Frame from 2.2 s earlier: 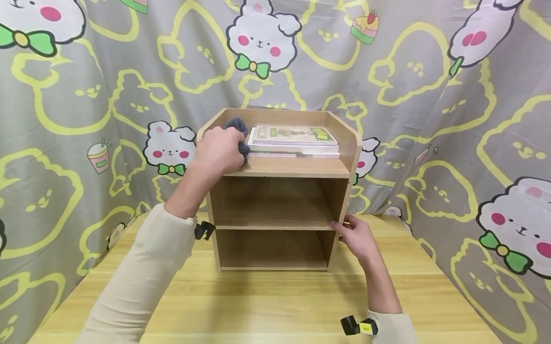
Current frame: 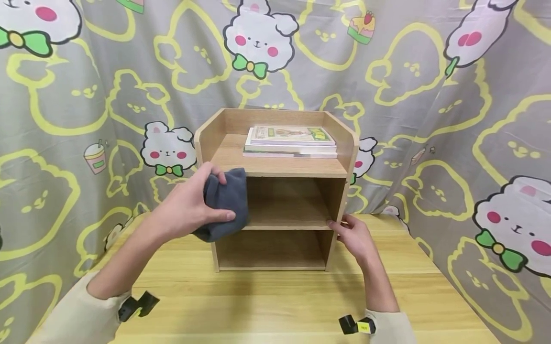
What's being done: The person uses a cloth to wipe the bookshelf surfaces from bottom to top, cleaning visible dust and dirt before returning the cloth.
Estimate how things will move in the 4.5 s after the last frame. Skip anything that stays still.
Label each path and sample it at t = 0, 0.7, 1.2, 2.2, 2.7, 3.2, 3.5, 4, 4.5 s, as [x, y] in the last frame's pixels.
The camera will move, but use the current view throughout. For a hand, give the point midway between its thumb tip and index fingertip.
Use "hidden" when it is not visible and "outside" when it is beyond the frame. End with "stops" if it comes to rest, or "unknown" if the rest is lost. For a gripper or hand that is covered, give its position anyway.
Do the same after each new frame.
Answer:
dark blue-gray cloth: [224, 203] [221, 273] [220, 277] [205, 209] [192, 151] [193, 159] [216, 204] [230, 271] [229, 273]
left hand: [229, 197] [213, 273] [213, 273] [190, 208] [170, 144] [185, 157] [205, 205] [222, 266] [220, 267]

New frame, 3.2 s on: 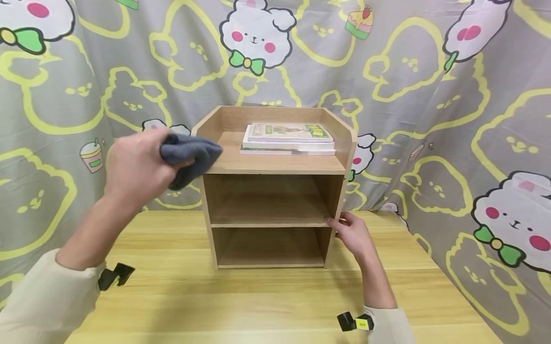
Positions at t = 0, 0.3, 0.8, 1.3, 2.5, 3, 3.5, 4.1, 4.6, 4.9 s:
dark blue-gray cloth: [189, 157] [213, 202] [228, 269] [228, 271] [210, 205] [202, 149] [189, 94] [212, 128] [214, 118] [218, 114]
left hand: [182, 155] [202, 202] [221, 264] [219, 265] [199, 198] [179, 139] [166, 93] [201, 127] [206, 126] [210, 119]

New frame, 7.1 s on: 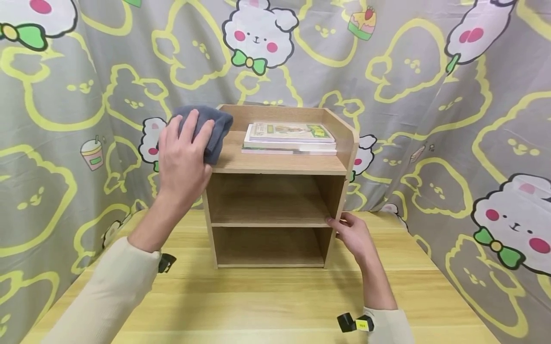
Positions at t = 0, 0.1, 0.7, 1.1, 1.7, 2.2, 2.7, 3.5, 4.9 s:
dark blue-gray cloth: [207, 130] [205, 130] [217, 115] [221, 111] [218, 117] [214, 121] [208, 126] [200, 174] [225, 174]
left hand: [206, 132] [207, 132] [215, 123] [217, 116] [216, 123] [213, 128] [208, 130] [207, 184] [239, 181]

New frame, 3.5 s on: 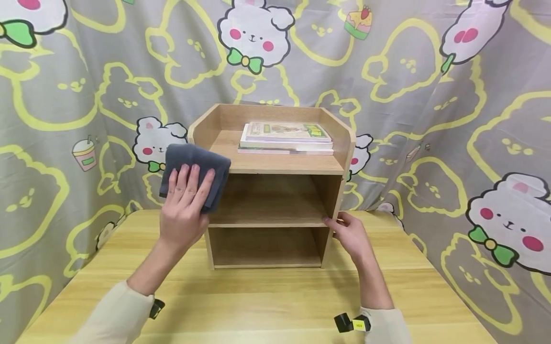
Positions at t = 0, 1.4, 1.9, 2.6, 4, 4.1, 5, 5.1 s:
dark blue-gray cloth: [195, 175] [221, 175] [219, 175] [285, 176] [306, 176] [300, 177] [221, 179] [219, 182]
left hand: [203, 184] [235, 182] [229, 182] [299, 183] [322, 186] [315, 186] [235, 189] [233, 193]

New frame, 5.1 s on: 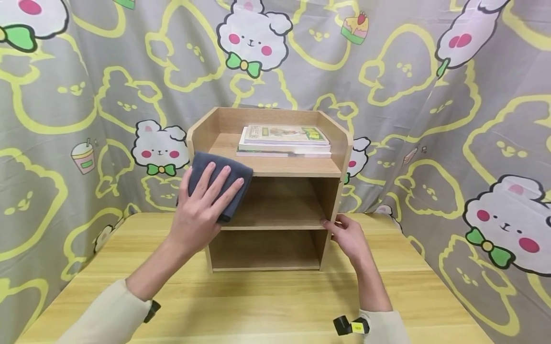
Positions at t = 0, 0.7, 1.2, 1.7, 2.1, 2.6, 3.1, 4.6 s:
dark blue-gray cloth: [218, 184] [210, 238] [250, 236] [298, 235] [300, 235] [269, 234] [223, 236] [223, 283]
left hand: [231, 195] [216, 247] [259, 242] [313, 247] [315, 249] [280, 249] [232, 246] [227, 289]

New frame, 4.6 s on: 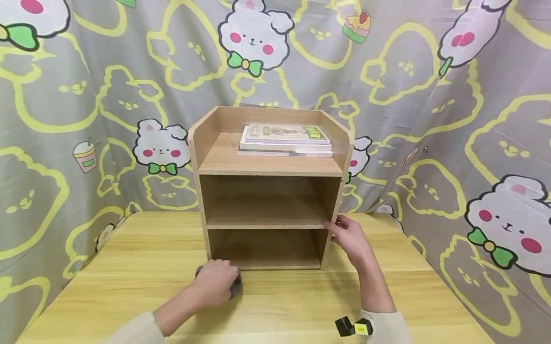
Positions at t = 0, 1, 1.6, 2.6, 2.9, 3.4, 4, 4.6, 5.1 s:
dark blue-gray cloth: [224, 282] [302, 271] [268, 273] [271, 287] [268, 289] stops
left hand: [227, 288] [322, 284] [269, 279] [291, 294] [284, 297] [296, 297] [294, 293] [223, 219] [210, 213]

